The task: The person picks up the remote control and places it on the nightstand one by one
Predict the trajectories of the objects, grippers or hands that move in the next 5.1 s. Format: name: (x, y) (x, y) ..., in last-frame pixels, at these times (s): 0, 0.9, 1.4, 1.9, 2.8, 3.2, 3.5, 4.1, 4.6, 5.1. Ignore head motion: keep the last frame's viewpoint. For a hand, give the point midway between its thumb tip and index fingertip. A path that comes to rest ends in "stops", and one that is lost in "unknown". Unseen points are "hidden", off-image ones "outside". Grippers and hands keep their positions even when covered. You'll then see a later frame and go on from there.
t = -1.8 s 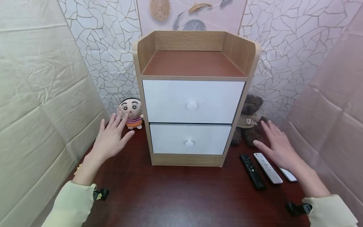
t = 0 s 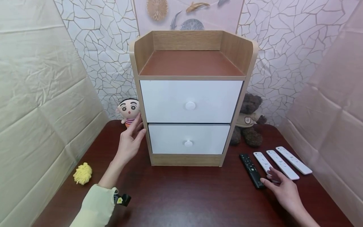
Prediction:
black remote control: (252, 171) (252, 171) (252, 171) (252, 170) (252, 170) (252, 170) (254, 169) (257, 168) (260, 160) (265, 150)
right hand: (267, 172) (261, 181) (260, 182) (261, 182) (262, 181) (264, 179) (266, 178) (268, 178) (273, 171) (279, 163)

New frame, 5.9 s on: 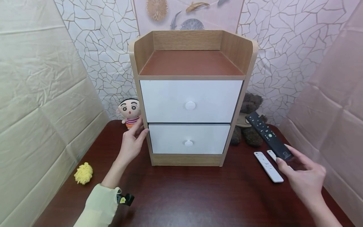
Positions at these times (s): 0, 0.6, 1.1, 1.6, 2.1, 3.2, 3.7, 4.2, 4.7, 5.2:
black remote control: (269, 137) (268, 124) (260, 113) (254, 99) (247, 83) (225, 57) (213, 46) (202, 41) (190, 46) (177, 54)
right hand: (284, 152) (282, 140) (277, 131) (270, 118) (261, 102) (239, 71) (227, 60) (215, 55) (201, 59) (187, 66)

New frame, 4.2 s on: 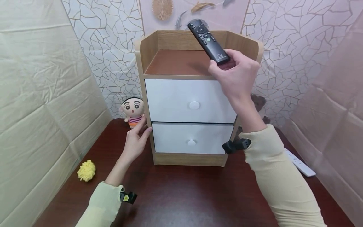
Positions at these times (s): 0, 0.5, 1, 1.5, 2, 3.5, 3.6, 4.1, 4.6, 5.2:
black remote control: (208, 42) (196, 46) (182, 54) (174, 55) (172, 61) (166, 61) stops
right hand: (221, 55) (206, 59) (192, 66) (183, 67) (180, 68) (169, 72) (168, 72) (168, 70) (183, 60) (242, 88)

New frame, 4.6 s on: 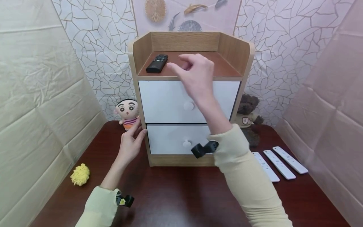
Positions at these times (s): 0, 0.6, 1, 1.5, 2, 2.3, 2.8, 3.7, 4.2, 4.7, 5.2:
right hand: (177, 62) (234, 88) (260, 112) (284, 137) (291, 153) (288, 161) (282, 172) (275, 175) (274, 175) (276, 177) (280, 175)

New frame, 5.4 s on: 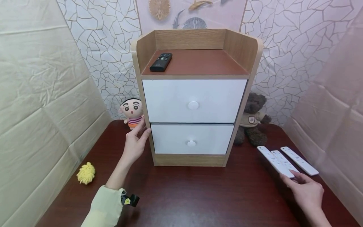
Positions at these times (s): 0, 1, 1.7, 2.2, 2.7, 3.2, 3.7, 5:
white remote control: (276, 162) (279, 138) (276, 125) (273, 113) (256, 96) (227, 70) (216, 47) (188, 60)
right hand: (287, 173) (294, 153) (294, 142) (292, 131) (274, 113) (244, 85) (229, 62) (195, 64)

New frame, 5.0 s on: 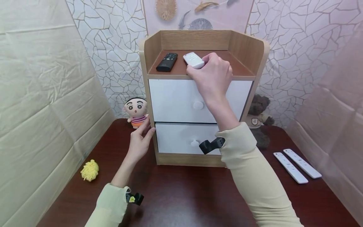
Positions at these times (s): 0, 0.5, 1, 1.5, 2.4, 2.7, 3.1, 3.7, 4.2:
right hand: (201, 65) (194, 65) (191, 66) (191, 65) (221, 61) (255, 74) (290, 107) (317, 141) (313, 163)

